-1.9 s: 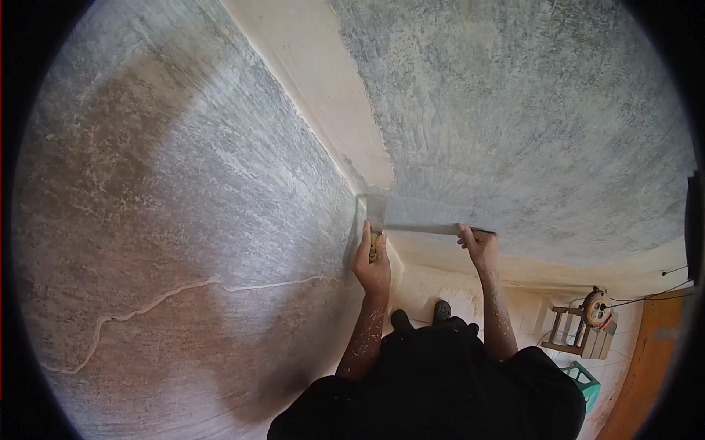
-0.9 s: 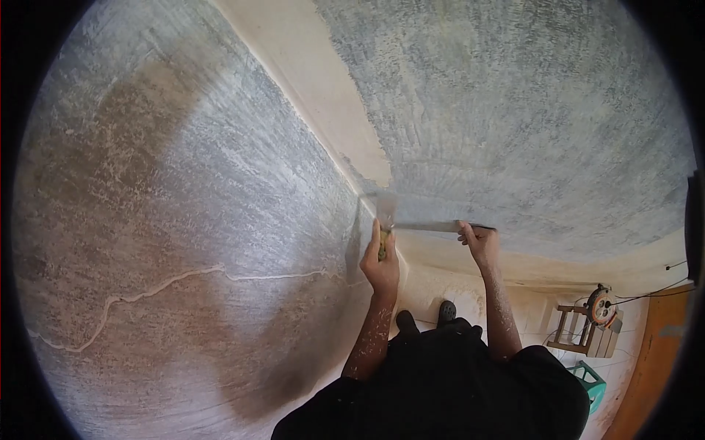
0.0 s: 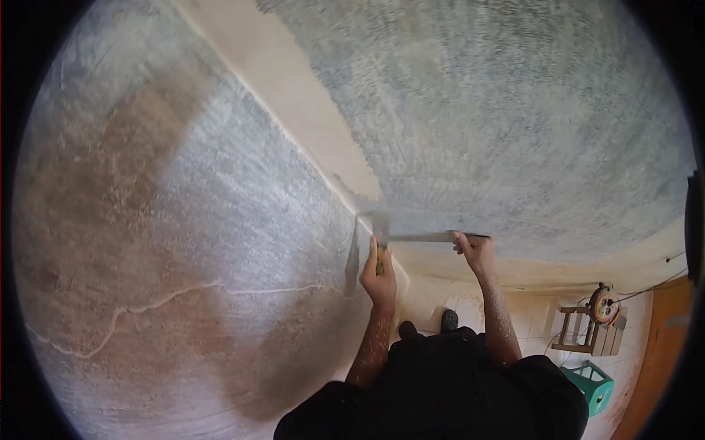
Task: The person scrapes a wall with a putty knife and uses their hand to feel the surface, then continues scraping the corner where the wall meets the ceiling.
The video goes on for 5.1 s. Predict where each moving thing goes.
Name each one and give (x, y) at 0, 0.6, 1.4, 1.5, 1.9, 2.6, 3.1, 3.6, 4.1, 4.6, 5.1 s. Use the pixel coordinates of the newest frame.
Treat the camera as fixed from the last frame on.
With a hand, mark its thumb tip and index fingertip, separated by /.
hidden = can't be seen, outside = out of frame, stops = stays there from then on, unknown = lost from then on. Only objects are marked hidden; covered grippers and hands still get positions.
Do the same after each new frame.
putty knife with yellow-green handle: (381, 241) (365, 217) (381, 231) (381, 235) (380, 243) (372, 231) (380, 240) (374, 232) (379, 228) (398, 241) (377, 232)
left hand: (387, 250)/(371, 237) (372, 225)/(352, 212) (388, 241)/(371, 225) (388, 243)/(371, 227) (386, 251)/(372, 237) (383, 244)/(366, 228) (385, 246)/(369, 230) (385, 240)/(365, 224) (390, 238)/(370, 224) (402, 246)/(384, 233) (388, 237)/(372, 226)

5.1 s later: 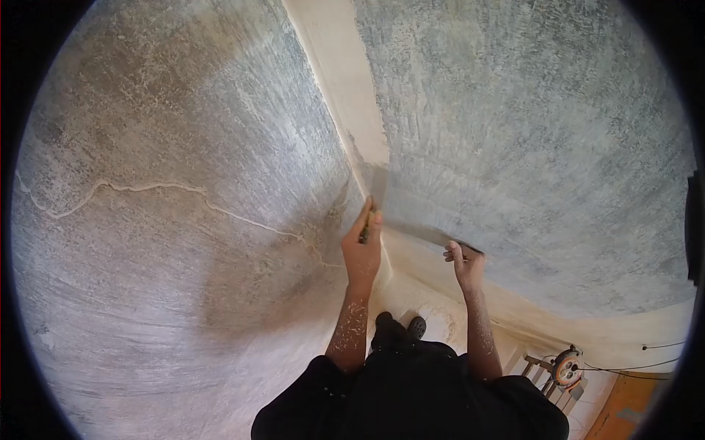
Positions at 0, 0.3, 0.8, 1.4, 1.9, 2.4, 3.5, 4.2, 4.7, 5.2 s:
putty knife with yellow-green handle: (373, 205) (368, 201) (367, 205) (368, 196) (372, 213) (357, 163) (359, 198) (360, 172) (374, 213) (370, 198)
left hand: (383, 213)/(371, 198) (375, 209)/(362, 193) (373, 215)/(361, 201) (370, 212)/(357, 194) (377, 214)/(363, 195) (365, 174)/(345, 150) (364, 210)/(352, 191) (368, 189)/(353, 167) (380, 216)/(366, 196) (376, 211)/(363, 189)
right hand: (452, 239)/(450, 245) (451, 238)/(449, 245) (454, 240)/(450, 248) (451, 237)/(449, 245) (454, 237)/(452, 246) (450, 239)/(449, 248) (480, 234)/(475, 241) (488, 230)/(477, 240) (470, 224)/(463, 235) (471, 226)/(462, 236)

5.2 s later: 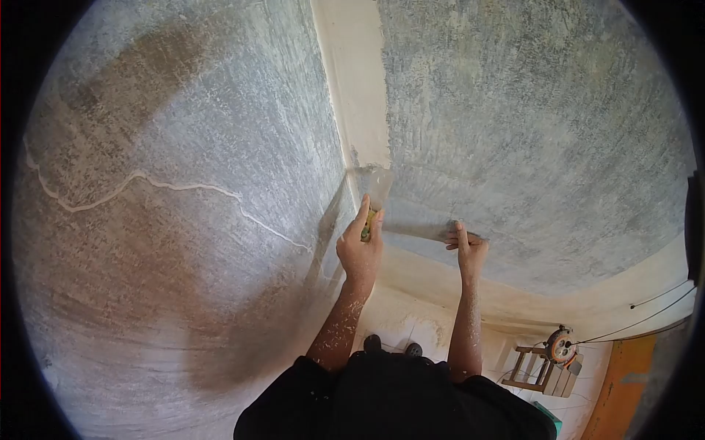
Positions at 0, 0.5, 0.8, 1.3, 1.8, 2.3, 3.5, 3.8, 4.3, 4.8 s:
putty knife with yellow-green handle: (374, 206) (379, 220) (376, 222) (378, 201) (374, 215) (379, 197) (375, 217) stops
left hand: (381, 217)/(367, 198) (386, 227)/(372, 211) (383, 232)/(370, 217) (387, 216)/(371, 199) (383, 224)/(368, 217) (388, 205)/(383, 217) (378, 233)/(380, 236) (367, 223)/(382, 229) (361, 214)/(383, 230) (362, 213)/(379, 238)

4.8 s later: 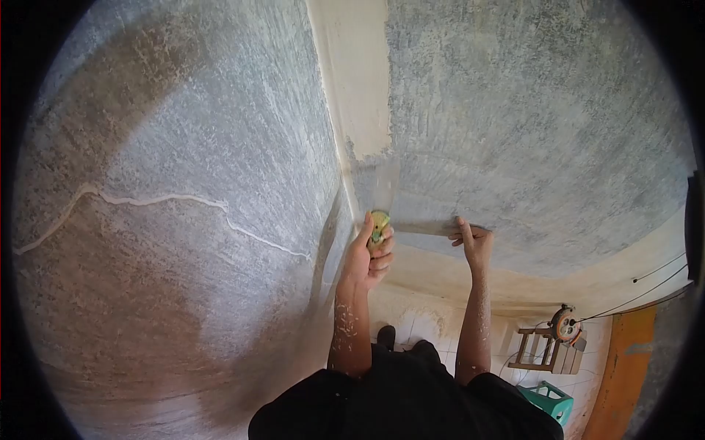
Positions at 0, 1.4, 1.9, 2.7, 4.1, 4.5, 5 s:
putty knife with yellow-green handle: (381, 210) (354, 200) (354, 196) (364, 199) (356, 198) (361, 216) (369, 206)
left hand: (364, 211)/(385, 236) (338, 203)/(357, 229) (337, 204)/(357, 230) (348, 206)/(367, 233) (341, 198)/(361, 226) (347, 208)/(368, 233) (352, 206)/(375, 235)

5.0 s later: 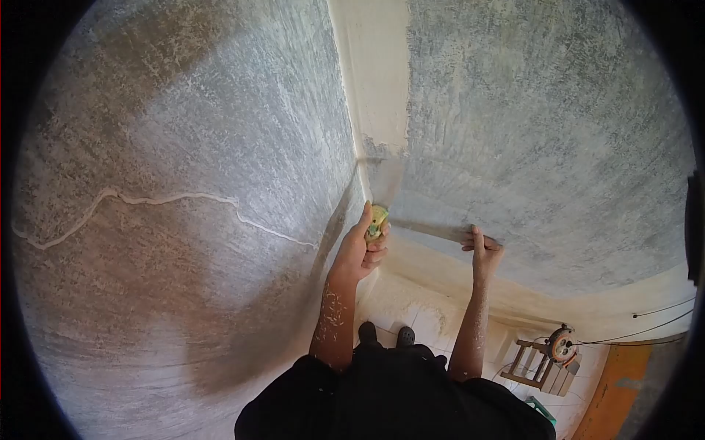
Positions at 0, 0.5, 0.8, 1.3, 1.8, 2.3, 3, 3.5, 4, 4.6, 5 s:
putty knife with yellow-green handle: (380, 205) (383, 198) (384, 204) (370, 191) (368, 189) (368, 193) (362, 130) (368, 157) (370, 202) (369, 197) (371, 186)
left hand: (364, 204)/(383, 234) (366, 197)/(386, 227) (366, 204)/(384, 231) (353, 190)/(371, 219) (352, 188)/(372, 215) (352, 185)/(372, 213) (344, 131)/(367, 166) (349, 157)/(374, 184) (354, 202)/(377, 225) (357, 189)/(379, 216) (354, 184)/(378, 214)

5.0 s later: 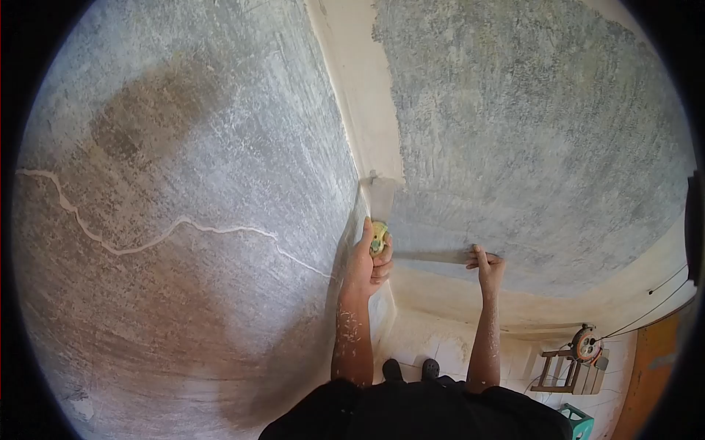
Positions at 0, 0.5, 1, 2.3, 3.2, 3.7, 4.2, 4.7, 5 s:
putty knife with yellow-green handle: (379, 220) (380, 238) (386, 208) (396, 230) (386, 226) (381, 225) (380, 238) (392, 254) (390, 252)
left hand: (365, 220)/(388, 243) (367, 237)/(387, 258) (369, 208)/(392, 230) (383, 224)/(402, 247) unknown
right hand: (476, 248)/(471, 253) (476, 248)/(470, 254) (477, 246)/(470, 252) (478, 248)/(472, 254) (479, 247)/(472, 253) (478, 248)/(470, 254) (479, 248)/(471, 252) (417, 273)/(405, 273) (384, 266)/(377, 273)

